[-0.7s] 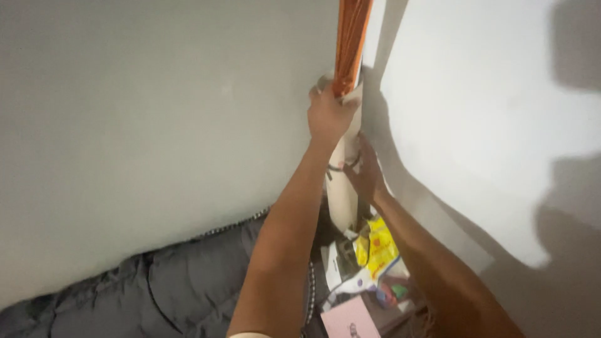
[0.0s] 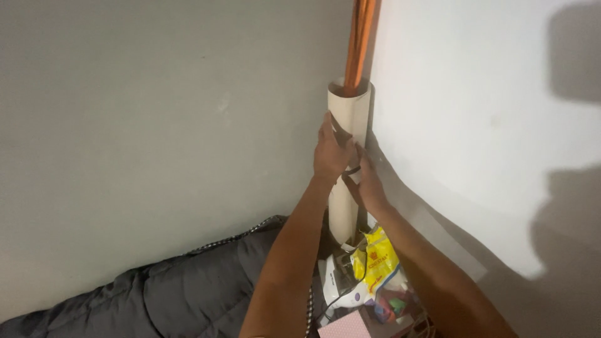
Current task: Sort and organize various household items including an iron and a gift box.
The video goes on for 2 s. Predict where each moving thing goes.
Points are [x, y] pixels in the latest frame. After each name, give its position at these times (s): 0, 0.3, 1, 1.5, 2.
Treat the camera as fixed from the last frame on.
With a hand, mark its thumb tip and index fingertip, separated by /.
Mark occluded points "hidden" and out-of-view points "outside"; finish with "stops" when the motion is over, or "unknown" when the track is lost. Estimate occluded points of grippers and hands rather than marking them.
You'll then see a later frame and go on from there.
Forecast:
beige rolled tube with orange wrapping inside: [347, 161] [347, 166] [340, 202] [340, 202] hidden
left hand: [355, 140]/[326, 112] [350, 157]/[331, 134] [304, 308]/[321, 301] outside outside
right hand: [344, 176]/[358, 142] [347, 179]/[364, 147] outside/[307, 329] outside outside

